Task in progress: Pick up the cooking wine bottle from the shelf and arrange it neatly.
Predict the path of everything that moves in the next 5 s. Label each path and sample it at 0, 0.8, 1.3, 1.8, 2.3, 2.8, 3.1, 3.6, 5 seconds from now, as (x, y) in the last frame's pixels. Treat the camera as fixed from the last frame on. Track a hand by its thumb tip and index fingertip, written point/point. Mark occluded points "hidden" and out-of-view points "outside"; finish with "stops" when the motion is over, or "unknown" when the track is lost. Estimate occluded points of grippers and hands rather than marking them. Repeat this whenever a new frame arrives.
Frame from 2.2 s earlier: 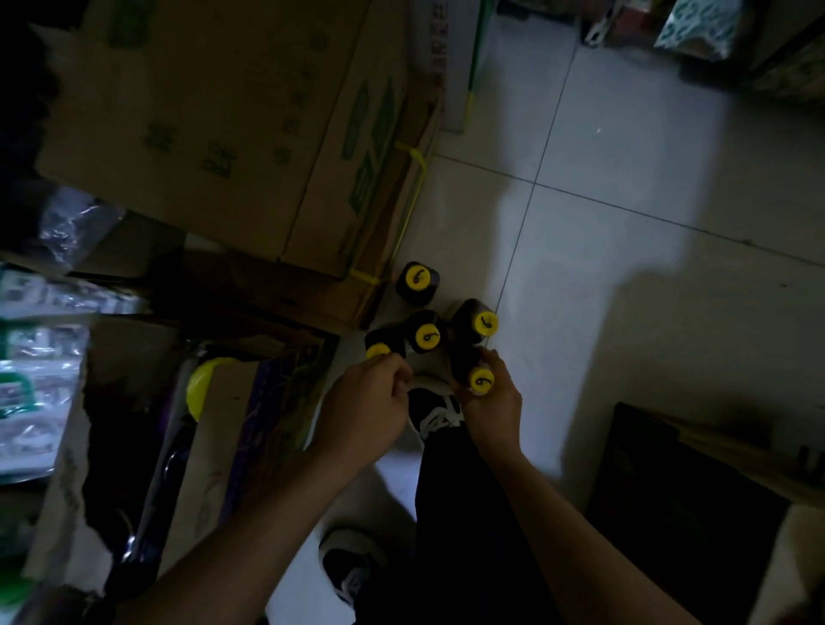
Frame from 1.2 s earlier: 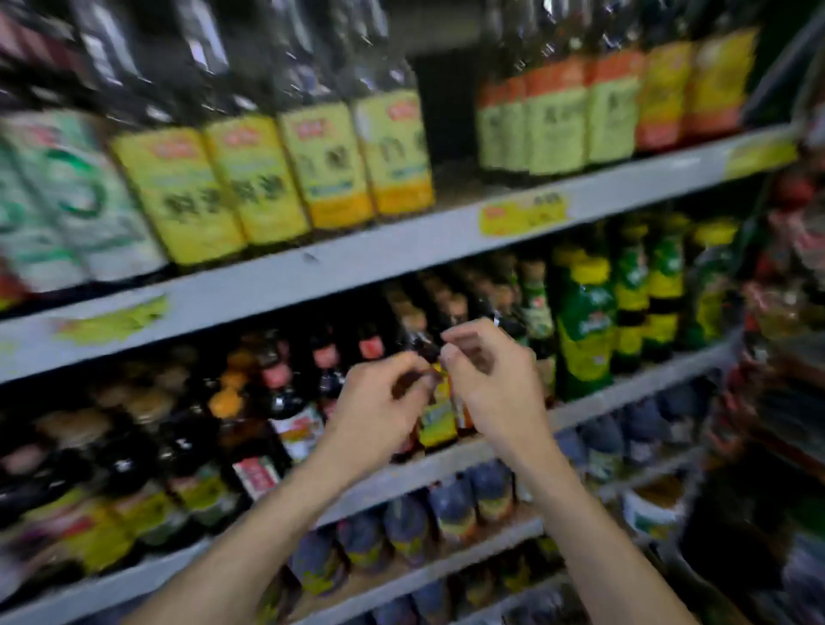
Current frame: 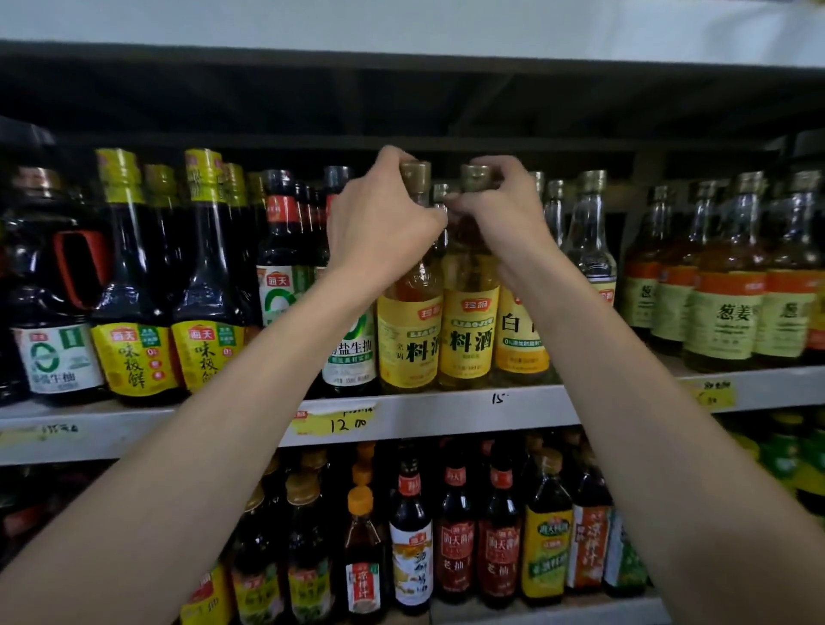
gold-capped cooking wine bottle: (410, 309) (495, 292) (642, 267) (638, 255) (619, 265) (603, 286) (591, 299) (589, 299) (557, 292)
gold-capped cooking wine bottle: (469, 307) (640, 284) (703, 280) (661, 296) (654, 293) (667, 296) (657, 296) (658, 293) (614, 285)
left hand: (442, 205)/(422, 173) (536, 124)/(531, 157) (722, 118)/(719, 133) (709, 139)/(699, 137) (691, 166)/(678, 160) (672, 189)/(671, 187) (652, 212)/(645, 203) (632, 206)/(641, 138) (590, 258)/(584, 202)
right hand: (449, 195)/(468, 164) (675, 135)/(685, 130) (697, 171)/(708, 166) (644, 194)/(640, 197) (659, 197)/(673, 170) (674, 228)/(701, 172) (664, 268)/(667, 219) (655, 241)/(678, 161) (602, 227)/(613, 177)

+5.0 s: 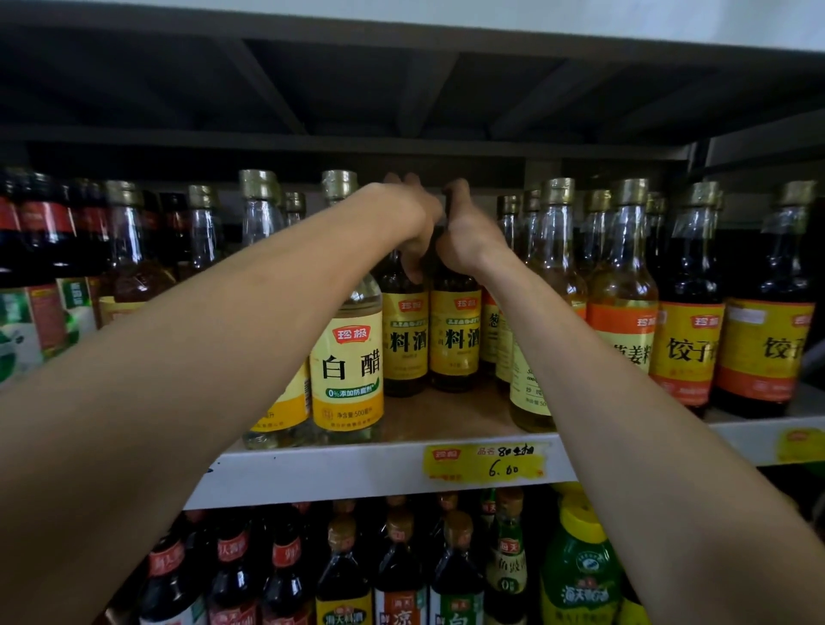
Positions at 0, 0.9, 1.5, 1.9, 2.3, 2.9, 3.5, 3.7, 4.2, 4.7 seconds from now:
gold-capped cooking wine bottle: hidden (78, 329) (115, 329) (91, 337) (58, 340) outside (239, 364) (344, 357) (421, 327) (419, 330)
gold-capped cooking wine bottle: hidden (160, 322) (212, 319) (196, 324) (173, 329) (124, 323) (403, 344) (467, 345) (492, 322) (482, 325)
left hand: (414, 280)/(422, 213) (196, 158)/(206, 162) (145, 266)/(160, 215) (122, 268)/(149, 214) (92, 260)/(103, 210) outside (257, 244)/(273, 166) (370, 251)/(375, 183) (443, 233)/(443, 197) (430, 244)/(437, 218)
right hand: (431, 243)/(448, 183) (288, 185)/(269, 164) (175, 226)/(184, 180) (168, 218)/(164, 190) (155, 229)/(139, 172) (73, 160)/(38, 62) (386, 154)/(380, 52) (458, 187)/(449, 100) (482, 199)/(471, 143) (464, 206)/(456, 181)

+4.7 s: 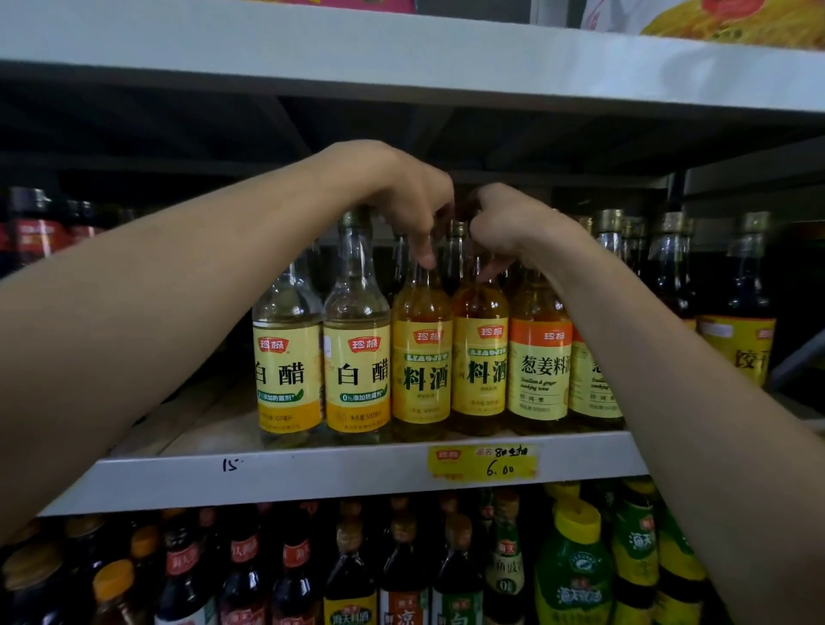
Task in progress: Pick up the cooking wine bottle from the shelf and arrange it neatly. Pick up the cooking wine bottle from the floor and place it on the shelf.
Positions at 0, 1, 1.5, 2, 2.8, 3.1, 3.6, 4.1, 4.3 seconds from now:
gold-capped cooking wine bottle: (423, 341) (418, 342) (405, 356) stops
left hand: (433, 264)/(439, 242) (433, 240)/(433, 209) (483, 541)/(487, 538) outside outside outside outside outside outside
right hand: (463, 232)/(455, 209) (469, 255)/(471, 202) (536, 515)/(531, 493) unknown

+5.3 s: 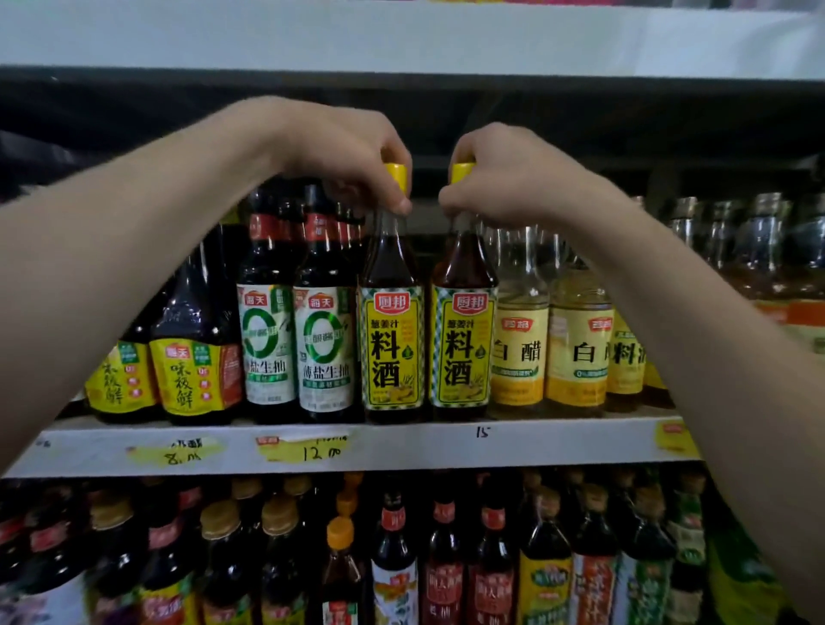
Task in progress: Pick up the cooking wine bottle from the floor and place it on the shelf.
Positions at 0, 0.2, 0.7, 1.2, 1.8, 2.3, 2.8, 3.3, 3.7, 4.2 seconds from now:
yellow-capped cooking wine bottle: (392, 316) (389, 314) (390, 318) (384, 316) (383, 314) (427, 341) stops
yellow-capped cooking wine bottle: (463, 316) (451, 313) (445, 319) (438, 315) (438, 315) (462, 326) stops
left hand: (414, 209)/(400, 205) (411, 219)/(400, 212) (405, 232)/(395, 234) (395, 234)/(388, 234) (402, 237)/(404, 221) (608, 390)/(619, 378) outside outside outside outside
right hand: (434, 205)/(445, 191) (433, 213)/(440, 203) (430, 227)/(442, 222) (422, 226)/(431, 224) (418, 224)/(436, 198) (686, 409)/(693, 398) outside outside outside outside

